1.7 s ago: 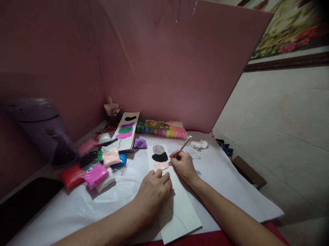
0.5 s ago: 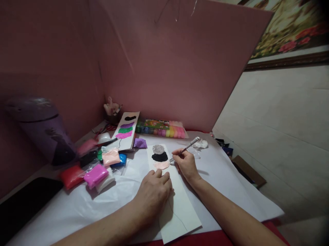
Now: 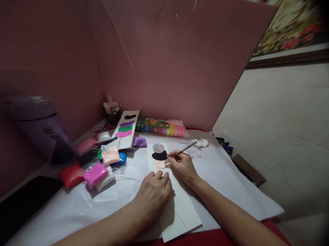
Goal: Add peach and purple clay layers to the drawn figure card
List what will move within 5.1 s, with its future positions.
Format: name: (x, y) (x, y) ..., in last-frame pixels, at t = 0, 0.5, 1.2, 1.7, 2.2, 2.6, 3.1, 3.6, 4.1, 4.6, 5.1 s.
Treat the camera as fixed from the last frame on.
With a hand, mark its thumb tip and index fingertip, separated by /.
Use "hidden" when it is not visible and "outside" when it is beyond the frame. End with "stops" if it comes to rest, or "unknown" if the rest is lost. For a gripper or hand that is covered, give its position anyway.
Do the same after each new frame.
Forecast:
metal fork-like sculpting tool: (181, 152) (178, 154) (179, 152) (181, 151) (190, 151) (192, 159) (145, 156) (152, 155) (150, 154) (147, 154) (144, 153)
left hand: (170, 187)/(168, 187) (169, 186)/(167, 186) (170, 187)/(167, 188) (171, 187)/(168, 189) (170, 187)/(168, 189) (163, 169)/(166, 168) (154, 156)/(154, 159) (160, 152)/(156, 159) (157, 153)/(155, 160) (155, 153)/(152, 159) (149, 153)/(148, 160)
right hand: (169, 157)/(168, 157) (168, 161)/(165, 161) (170, 164)/(166, 163) (174, 163)/(169, 162) (176, 156)/(174, 155) (172, 159)/(174, 152) (177, 152)/(176, 148) (172, 153)/(171, 158) (170, 154)/(169, 160) (164, 157)/(173, 175) (164, 157)/(173, 175)

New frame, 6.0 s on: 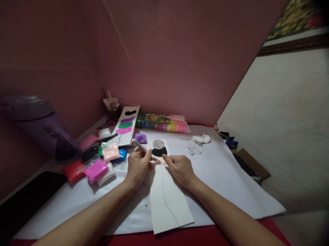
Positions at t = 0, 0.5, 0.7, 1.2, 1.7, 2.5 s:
left hand: (153, 149)/(150, 157) (152, 150)/(150, 158) (151, 149)/(148, 157) (144, 147)/(143, 152) (150, 148)/(148, 155) (146, 148)/(145, 154)

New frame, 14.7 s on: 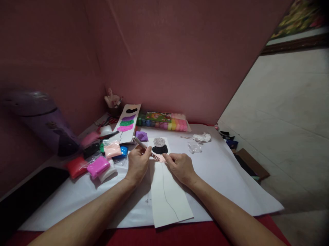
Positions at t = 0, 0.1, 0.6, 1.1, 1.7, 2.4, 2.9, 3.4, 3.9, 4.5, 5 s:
metal fork-like sculpting tool: (146, 149) (146, 148) (142, 147) (145, 149) (145, 149) (182, 141) (176, 145) (176, 146) (178, 146) (181, 144) (178, 145)
left hand: (151, 146)/(149, 151) (151, 146)/(150, 151) (146, 145)/(145, 150) (151, 146)/(149, 151) (151, 146)/(149, 151) (168, 181)/(165, 187) stops
right hand: (164, 154)/(170, 168) (164, 154)/(170, 168) (165, 154)/(171, 168) (165, 153)/(173, 168) (166, 152)/(176, 166) (174, 148)/(174, 154) (168, 153)/(168, 154) (168, 153)/(167, 154) (171, 153)/(170, 154) (175, 151)/(174, 152) (170, 152)/(170, 152)

